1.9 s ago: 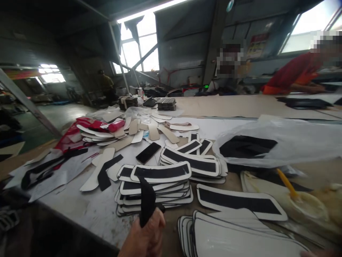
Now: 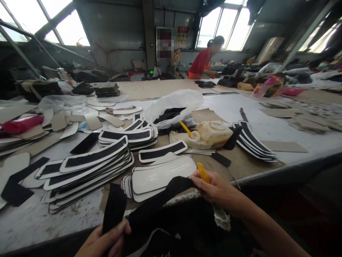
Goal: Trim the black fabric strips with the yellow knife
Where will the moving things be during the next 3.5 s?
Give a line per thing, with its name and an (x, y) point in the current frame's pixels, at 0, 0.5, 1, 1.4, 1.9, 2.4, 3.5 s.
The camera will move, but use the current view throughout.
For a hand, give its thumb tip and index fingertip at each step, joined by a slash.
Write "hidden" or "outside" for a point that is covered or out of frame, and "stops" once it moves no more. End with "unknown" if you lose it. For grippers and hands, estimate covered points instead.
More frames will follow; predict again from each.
bunch of black fabric strips: hidden hidden (114, 210) (135, 207) (119, 181) (123, 180) (121, 183)
single black fabric strip: (159, 200) (173, 201) (148, 219) (163, 203) (158, 193) (155, 186) (155, 185)
yellow knife: (204, 173) (200, 194) (192, 249) (178, 197) (159, 181) (141, 174) (140, 173)
right hand: (190, 177)/(195, 186) (184, 196)/(181, 204) (183, 238)/(179, 234) (163, 197)/(168, 209) (157, 187)/(162, 193) (143, 176)/(147, 178) (141, 175)/(147, 176)

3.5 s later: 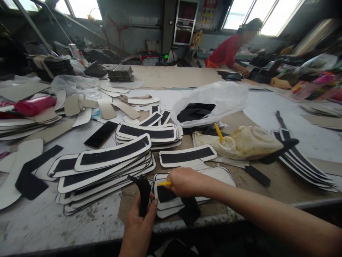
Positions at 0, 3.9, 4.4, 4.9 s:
bunch of black fabric strips: (143, 194) hidden (160, 197) (133, 194)
single black fabric strip: (184, 204) (196, 187) (196, 188) (205, 187)
yellow knife: (165, 183) (240, 191) (254, 184) (284, 189)
white oblong panel: (206, 180) (206, 180) (199, 192) (210, 193)
right hand: (168, 188)/(172, 188) (240, 182)/(239, 173) (234, 178)/(238, 185) (253, 180)/(252, 184)

